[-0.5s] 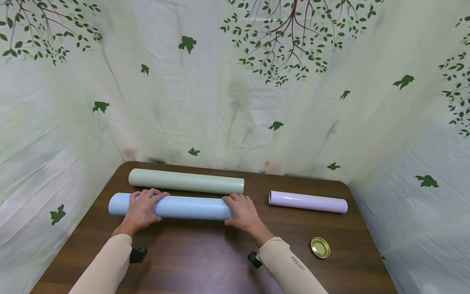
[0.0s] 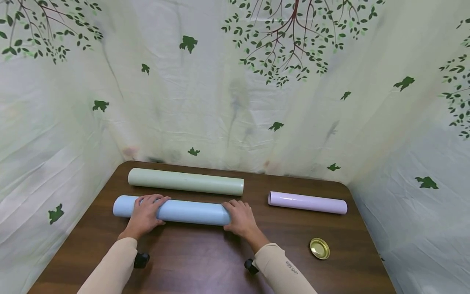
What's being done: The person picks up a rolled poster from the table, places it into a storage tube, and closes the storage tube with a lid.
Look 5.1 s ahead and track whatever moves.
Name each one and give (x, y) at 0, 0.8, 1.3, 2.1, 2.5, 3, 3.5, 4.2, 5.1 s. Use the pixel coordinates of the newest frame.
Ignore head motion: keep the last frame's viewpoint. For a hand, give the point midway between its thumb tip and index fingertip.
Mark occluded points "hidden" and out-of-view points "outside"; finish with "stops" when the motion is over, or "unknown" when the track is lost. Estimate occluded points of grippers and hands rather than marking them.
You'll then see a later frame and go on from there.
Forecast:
left hand: (161, 209) (164, 211) (164, 211) (166, 213) (170, 212) (171, 207) (168, 200) (168, 185) (174, 170)
right hand: (217, 214) (218, 216) (218, 216) (218, 216) (219, 216) (220, 217) (224, 214) (262, 206) (303, 201)

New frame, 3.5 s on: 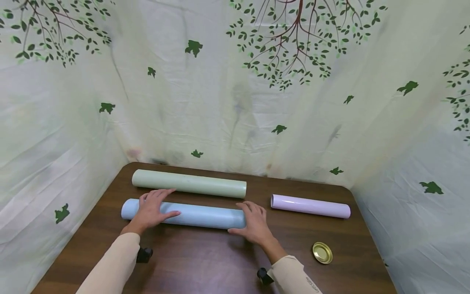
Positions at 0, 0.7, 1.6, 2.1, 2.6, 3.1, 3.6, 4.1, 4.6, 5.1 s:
left hand: (171, 201) (171, 186) (178, 172) (182, 180) (181, 183) (180, 185) stops
right hand: (226, 216) (265, 208) (306, 205) (312, 205) (313, 209) (314, 211) stops

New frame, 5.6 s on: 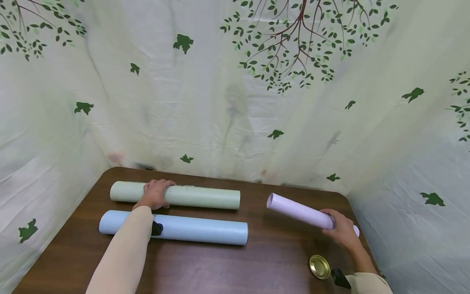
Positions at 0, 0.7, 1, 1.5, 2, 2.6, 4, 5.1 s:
pale green storage tube: (175, 195) (171, 185) (166, 185) (157, 194) (151, 202) (151, 209) (158, 214) (161, 214)
lavender rolled poster: (313, 216) (312, 216) (311, 216) (306, 215) (304, 217) (296, 220) (287, 226) (286, 226)
left hand: (166, 195) (160, 185) (156, 184) (146, 193) (140, 201) (139, 210) (146, 214) (149, 213)
right hand: (315, 221) (314, 221) (314, 220) (309, 220) (308, 221) (299, 223) (290, 228) (288, 228)

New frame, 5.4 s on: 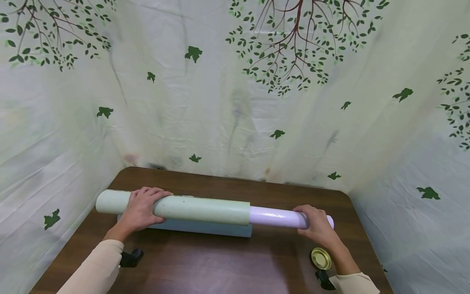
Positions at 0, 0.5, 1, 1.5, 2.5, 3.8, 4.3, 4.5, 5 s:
lavender rolled poster: (285, 218) (282, 218) (277, 217) (269, 217) (257, 216) (257, 217) (260, 217) stops
right hand: (288, 220) (285, 220) (281, 220) (274, 219) (257, 217) (246, 217) (252, 215) (260, 213) (280, 213)

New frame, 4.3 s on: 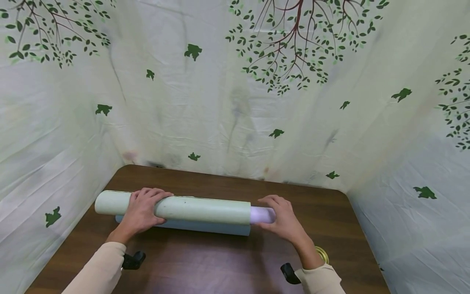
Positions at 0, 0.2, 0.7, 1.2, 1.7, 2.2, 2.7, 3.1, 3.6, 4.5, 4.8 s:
right hand: (251, 213) (258, 211) (278, 212) (280, 217) (280, 220) (279, 220) (274, 220) (268, 220) (262, 218) (253, 219) (251, 219)

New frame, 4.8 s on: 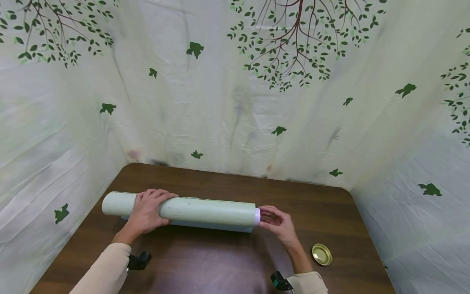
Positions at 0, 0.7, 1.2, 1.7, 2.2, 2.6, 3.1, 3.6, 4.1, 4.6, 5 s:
right hand: (253, 216) (250, 216) (249, 216) (251, 217) (272, 217) (296, 223) (316, 237) (313, 248) (309, 249) (309, 250) (313, 248)

